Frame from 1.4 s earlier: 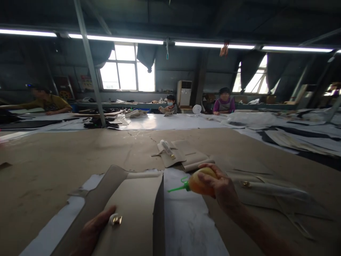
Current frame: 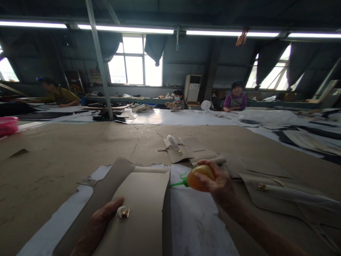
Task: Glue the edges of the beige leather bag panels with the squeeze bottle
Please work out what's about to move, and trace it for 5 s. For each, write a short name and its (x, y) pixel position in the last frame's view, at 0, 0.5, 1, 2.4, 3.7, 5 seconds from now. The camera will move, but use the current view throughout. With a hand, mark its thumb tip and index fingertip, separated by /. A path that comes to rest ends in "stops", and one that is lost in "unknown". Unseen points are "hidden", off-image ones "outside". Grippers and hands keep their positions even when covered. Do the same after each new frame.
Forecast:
squeeze bottle of amber glue with green nozzle: (200, 178) (203, 189) (210, 206) (226, 219) (223, 230) outside
beige leather bag with gold clasp: (137, 210) (136, 213) (135, 220) hidden (130, 231) (127, 234)
left hand: (125, 200)/(127, 203) (124, 199)/(130, 209) (124, 199)/(130, 209) unknown
right hand: (196, 172)/(198, 166) (200, 183)/(201, 175) (205, 197)/(205, 186) (216, 203)/(214, 196) (218, 218)/(216, 205) outside/(233, 241)

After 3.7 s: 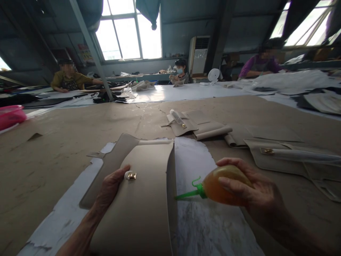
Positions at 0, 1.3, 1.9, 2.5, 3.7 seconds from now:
squeeze bottle of amber glue with green nozzle: (225, 186) (247, 226) (252, 243) (256, 235) (260, 255)
left hand: (130, 168)/(130, 170) (121, 189)/(127, 178) (119, 188)/(120, 179) (117, 188)/(125, 176) (119, 189)/(123, 176)
right hand: (220, 176)/(219, 167) (240, 207)/(233, 193) (243, 229)/(234, 205) (247, 220)/(238, 199) (247, 232)/(241, 213)

